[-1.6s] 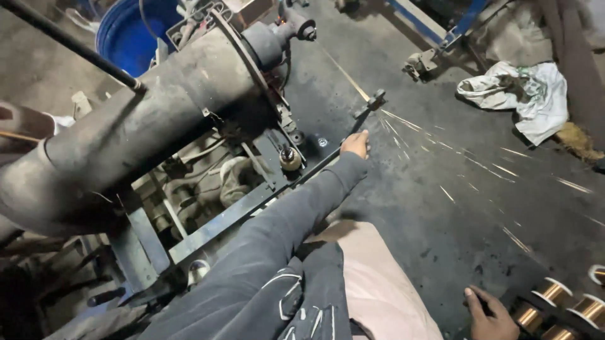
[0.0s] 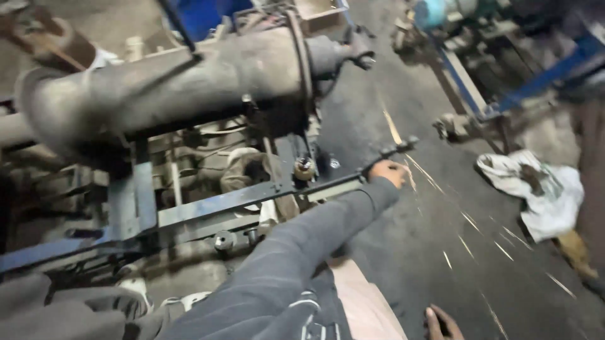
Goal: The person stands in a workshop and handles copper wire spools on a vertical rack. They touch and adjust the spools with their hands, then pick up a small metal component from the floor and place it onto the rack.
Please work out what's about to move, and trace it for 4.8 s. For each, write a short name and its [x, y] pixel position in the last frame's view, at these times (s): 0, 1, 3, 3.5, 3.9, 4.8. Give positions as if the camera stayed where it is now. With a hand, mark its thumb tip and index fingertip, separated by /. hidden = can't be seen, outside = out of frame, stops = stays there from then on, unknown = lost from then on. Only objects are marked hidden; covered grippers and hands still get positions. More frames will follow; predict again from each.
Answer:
small dark metal tool: [442, 326] [447, 335] outside outside outside outside
right hand: [429, 310]/[430, 305] [433, 318]/[438, 315] outside outside outside outside

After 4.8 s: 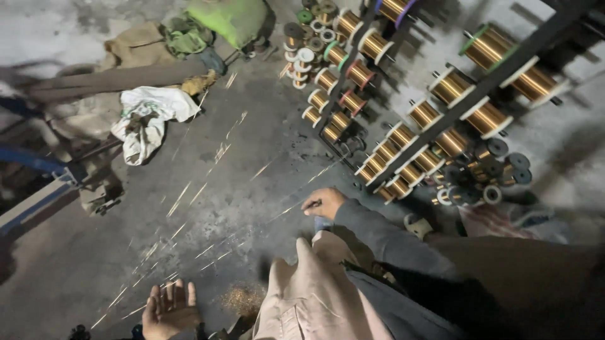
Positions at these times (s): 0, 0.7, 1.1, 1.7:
left hand: [150, 301]/[155, 290] [154, 296]/[164, 287] [143, 304]/[169, 282] [375, 263]/[352, 267]
right hand: [306, 212]/[303, 208] [307, 217]/[304, 214] [308, 218]/[305, 215] [340, 184]/[338, 162]

